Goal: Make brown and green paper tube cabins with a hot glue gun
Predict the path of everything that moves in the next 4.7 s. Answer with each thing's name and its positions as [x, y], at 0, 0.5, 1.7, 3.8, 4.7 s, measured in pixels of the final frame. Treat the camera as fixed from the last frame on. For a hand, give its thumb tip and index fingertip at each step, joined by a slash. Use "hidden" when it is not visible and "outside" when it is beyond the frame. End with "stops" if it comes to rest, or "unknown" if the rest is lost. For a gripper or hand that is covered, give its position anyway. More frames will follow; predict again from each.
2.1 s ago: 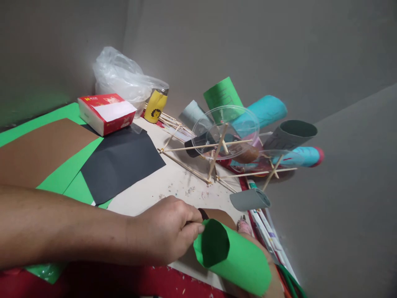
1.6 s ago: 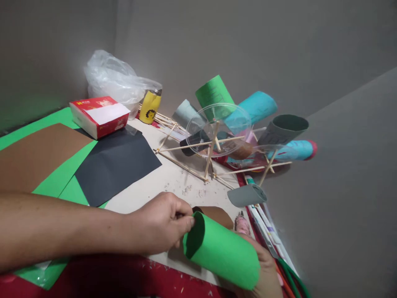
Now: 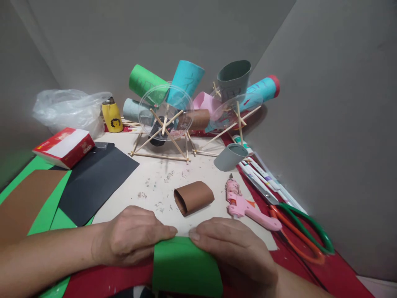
green paper tube: [186, 267] [184, 241] [171, 214] [188, 202] [162, 181]
left hand: [159, 246]/[187, 231] [171, 224]/[169, 236] [164, 217]/[157, 223] [161, 217]/[165, 232] [150, 193]/[147, 210]
right hand: [205, 253]/[190, 241] [187, 228]/[188, 237] [197, 214]/[198, 241] [195, 214]/[192, 237] [222, 201]/[211, 192]

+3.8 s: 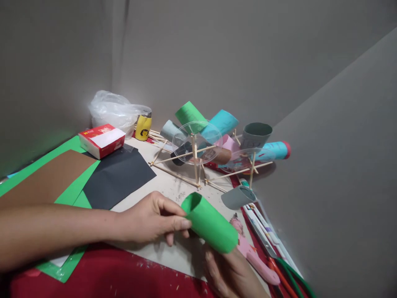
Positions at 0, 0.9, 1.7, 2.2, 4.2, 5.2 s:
green paper tube: [210, 222] [194, 195] [186, 186] [184, 186] [192, 207] [210, 218]
brown paper tube: [205, 221] [205, 221] [193, 221] [219, 195] stops
pink hot glue gun: [245, 246] [245, 246] [245, 246] [245, 246] hidden [272, 228]
left hand: [193, 225]/[189, 241] [183, 202]/[174, 216] [172, 199]/[177, 201] [172, 198]/[175, 203] [182, 199]/[178, 211] [181, 197]/[185, 192]
right hand: [209, 236]/[202, 258] [241, 231]/[230, 220] [204, 229]/[186, 209] [217, 201]/[224, 198] unknown

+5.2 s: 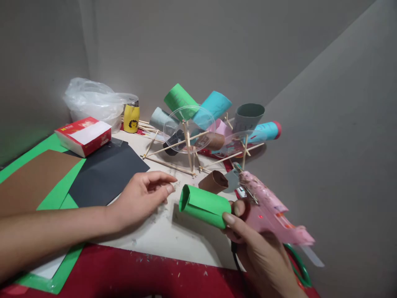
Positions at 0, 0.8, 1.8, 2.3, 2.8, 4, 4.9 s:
green paper tube: [206, 207] [194, 226] [195, 250] [185, 276] [190, 213] [194, 208] [197, 210]
pink hot glue gun: [268, 211] [241, 212] [250, 223] [231, 246] [278, 224] [244, 220] [248, 222]
left hand: [175, 190]/[179, 184] [171, 221]/[188, 222] [194, 233]/[200, 212] [193, 266]/[185, 266] [187, 212]/[183, 216] [190, 210]/[190, 213] [186, 216]/[187, 217]
right hand: [226, 213]/[237, 215] [213, 224]/[218, 223] [215, 237]/[216, 235] [196, 253]/[201, 250] [227, 216]/[221, 218] [213, 222]/[213, 226] [222, 221]/[222, 221]

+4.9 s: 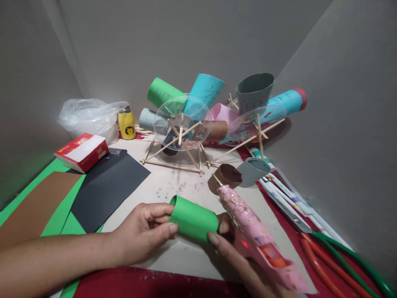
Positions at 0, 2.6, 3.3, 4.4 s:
green paper tube: [194, 220] [193, 222] [181, 204] [197, 234]
pink hot glue gun: [254, 236] [252, 274] hidden [285, 199]
left hand: [181, 229]/[187, 228] [174, 242]/[192, 218] [175, 239]/[185, 235] outside
right hand: [221, 234]/[223, 234] outside/[222, 272] unknown

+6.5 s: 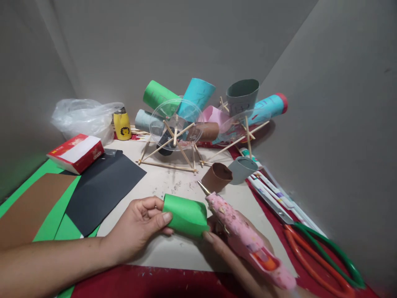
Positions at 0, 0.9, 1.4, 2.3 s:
green paper tube: [185, 216] [187, 219] [187, 223] [187, 227]
pink hot glue gun: [246, 237] [242, 229] [242, 234] [245, 238]
left hand: [175, 215]/[174, 218] [178, 224]/[175, 230] [179, 225]/[174, 233] [180, 226]/[183, 227]
right hand: [210, 233]/[207, 217] [205, 226]/[202, 204] [207, 230]/[205, 222] [207, 230]/[208, 228]

